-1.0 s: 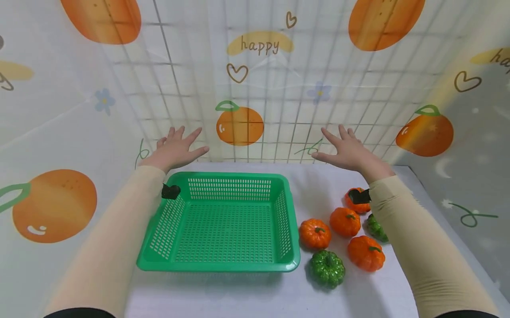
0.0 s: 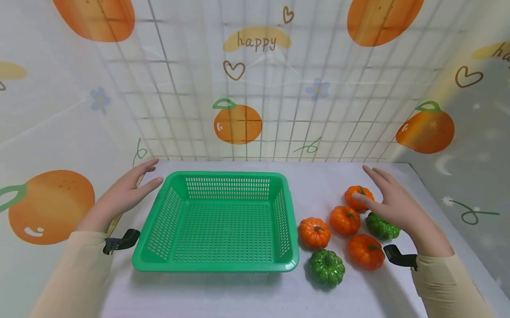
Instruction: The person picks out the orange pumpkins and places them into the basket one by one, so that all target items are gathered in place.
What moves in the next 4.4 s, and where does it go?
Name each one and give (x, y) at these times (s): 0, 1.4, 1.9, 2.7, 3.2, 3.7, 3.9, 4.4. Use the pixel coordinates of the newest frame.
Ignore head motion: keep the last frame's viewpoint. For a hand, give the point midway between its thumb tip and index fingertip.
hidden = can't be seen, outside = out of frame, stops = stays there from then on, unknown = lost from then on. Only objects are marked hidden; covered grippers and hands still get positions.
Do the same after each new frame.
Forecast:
orange pumpkin: (366, 252) (364, 249) (365, 249) (351, 214) (312, 190) (272, 189) (260, 187) (229, 188)
left hand: (159, 170) (152, 208) stops
right hand: (357, 182) (360, 242) (361, 245) (348, 211) (307, 190) (265, 188) (253, 187) (224, 187)

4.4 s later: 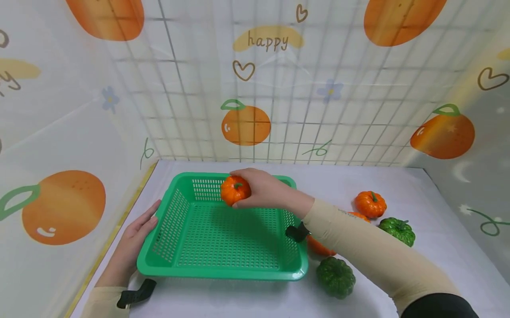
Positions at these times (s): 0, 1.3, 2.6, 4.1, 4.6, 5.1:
orange pumpkin: (236, 191) (203, 207) stops
right hand: (230, 190) (201, 207) (213, 200) (303, 189) (321, 208) (330, 223)

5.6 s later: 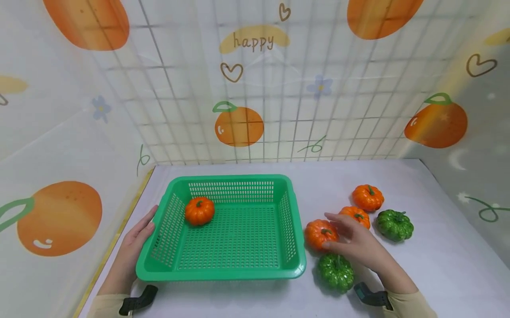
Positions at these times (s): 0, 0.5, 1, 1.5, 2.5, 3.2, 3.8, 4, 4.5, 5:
orange pumpkin: (321, 236) (321, 235) (321, 235) (324, 229) (314, 204) (270, 198) (225, 208) (215, 210) (199, 232) (188, 245)
right hand: (322, 228) (319, 230) (318, 231) (322, 226) (314, 201) (268, 193) (222, 204) (211, 209) (195, 229) (186, 244)

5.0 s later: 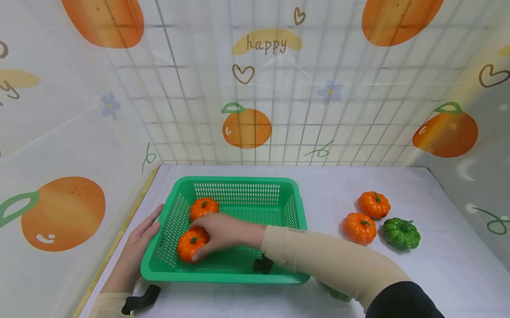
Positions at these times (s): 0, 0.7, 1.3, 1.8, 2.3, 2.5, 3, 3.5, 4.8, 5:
right hand: (191, 244) (189, 245) (200, 231) (225, 206) (275, 192) (295, 192) (330, 199) (349, 209) (359, 223) (359, 223)

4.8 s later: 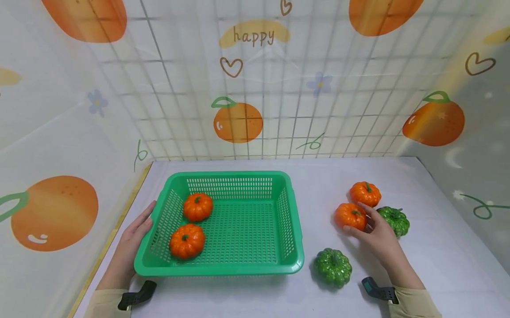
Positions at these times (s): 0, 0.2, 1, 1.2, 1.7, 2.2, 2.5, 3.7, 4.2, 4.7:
orange pumpkin: (351, 217) (350, 217) (345, 205) (343, 200) (324, 183) (289, 176) (269, 177) (233, 208) (237, 206) (238, 209)
right hand: (351, 214) (350, 214) (349, 202) (346, 198) (325, 182) (290, 173) (270, 173) (233, 205) (236, 204) (237, 206)

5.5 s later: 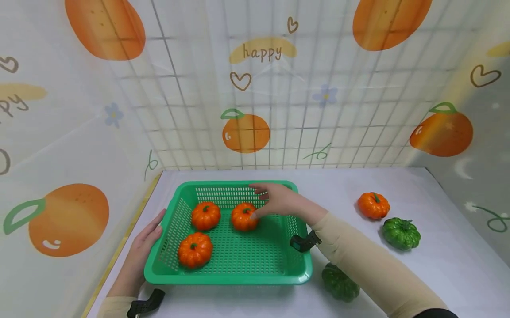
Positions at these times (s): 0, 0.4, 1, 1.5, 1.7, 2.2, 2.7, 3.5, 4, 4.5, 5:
orange pumpkin: (374, 205) (374, 205) (374, 205) (374, 205) (374, 205) (374, 205) (374, 205) (374, 205) (372, 203) (372, 203) (375, 193)
right hand: (248, 201) (264, 192) (307, 186) (341, 185) (354, 184) (375, 185) (376, 188) (370, 196) (370, 201) (371, 201) (373, 191)

